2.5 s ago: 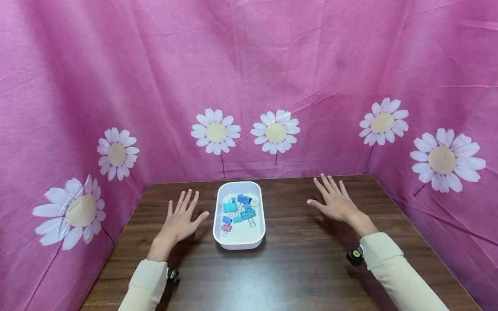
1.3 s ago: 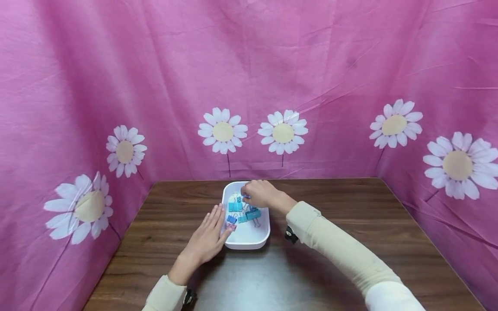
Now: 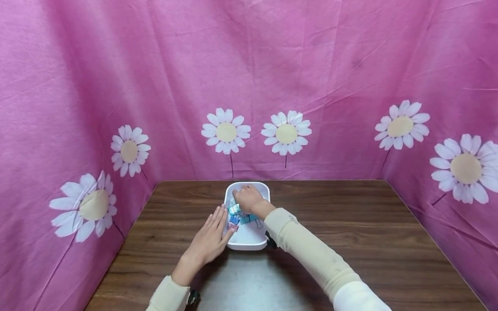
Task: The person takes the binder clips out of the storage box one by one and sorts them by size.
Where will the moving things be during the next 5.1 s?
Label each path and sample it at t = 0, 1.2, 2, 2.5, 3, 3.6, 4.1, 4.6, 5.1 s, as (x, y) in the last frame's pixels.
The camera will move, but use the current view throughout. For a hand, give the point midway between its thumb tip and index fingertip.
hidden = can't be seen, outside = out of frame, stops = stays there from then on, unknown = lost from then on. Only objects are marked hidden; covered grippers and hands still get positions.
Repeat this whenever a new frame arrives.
large teal binder clip: (235, 208) (238, 204) (260, 193) (277, 186) (285, 184) (286, 187) (287, 192) stops
right hand: (242, 201) (245, 201) (269, 190) (287, 184) (295, 181) (296, 184) (297, 189) stops

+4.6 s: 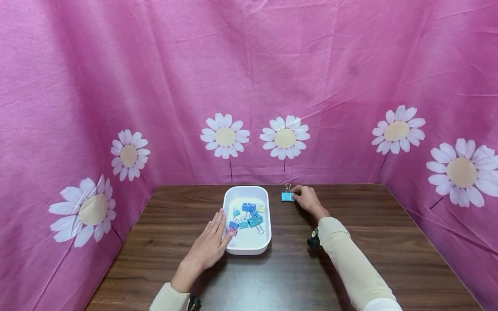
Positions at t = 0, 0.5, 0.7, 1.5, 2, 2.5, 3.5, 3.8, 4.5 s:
right hand: (298, 194) (299, 193) (299, 190) (269, 193) (250, 211) (255, 225) (256, 221) (249, 222) (254, 214)

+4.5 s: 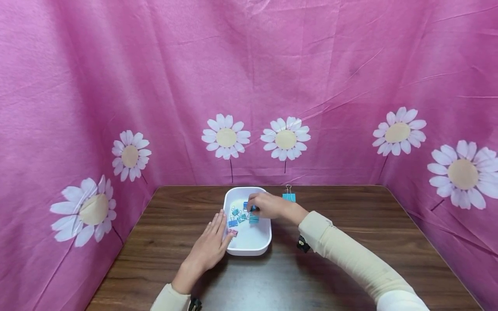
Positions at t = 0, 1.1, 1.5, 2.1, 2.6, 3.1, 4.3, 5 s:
large teal binder clip: (254, 219) (257, 209) (262, 205) (275, 196) (289, 192) (302, 190) (307, 196) (307, 198)
right hand: (255, 215) (262, 206) (269, 201) (284, 193) (298, 189) (312, 187) (317, 194) (318, 197)

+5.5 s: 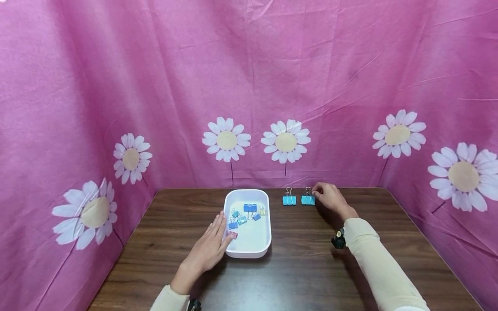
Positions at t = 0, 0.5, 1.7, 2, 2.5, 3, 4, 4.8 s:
right hand: (319, 194) (303, 186) (251, 211) (248, 209) (252, 210) (254, 210) (258, 205) (260, 200)

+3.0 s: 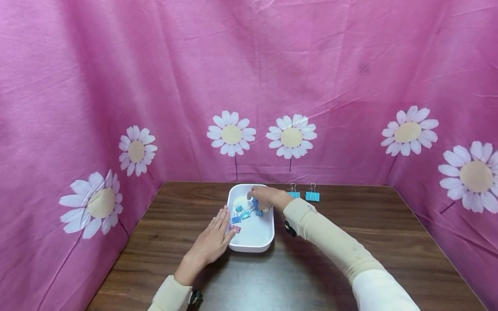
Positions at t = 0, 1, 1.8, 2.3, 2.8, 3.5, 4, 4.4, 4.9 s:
large blue binder clip: (255, 203) (260, 203) (259, 200) (267, 194) (280, 190) (301, 189) (312, 190) (322, 193) (330, 194)
right hand: (258, 205) (262, 200) (264, 195) (274, 191) (288, 187) (311, 186) (324, 187) (334, 190) (342, 191)

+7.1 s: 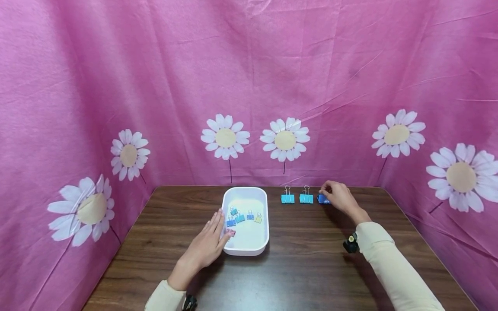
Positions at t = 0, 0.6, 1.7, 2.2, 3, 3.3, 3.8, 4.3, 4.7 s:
pink binder clip: (231, 233) (231, 233) (231, 233) (231, 233) (234, 233) (235, 233) (240, 225) (244, 216) (250, 209)
right hand: (328, 193) (288, 191) (238, 224) (235, 235) (241, 238) (240, 238) (241, 228) (247, 216) (256, 209)

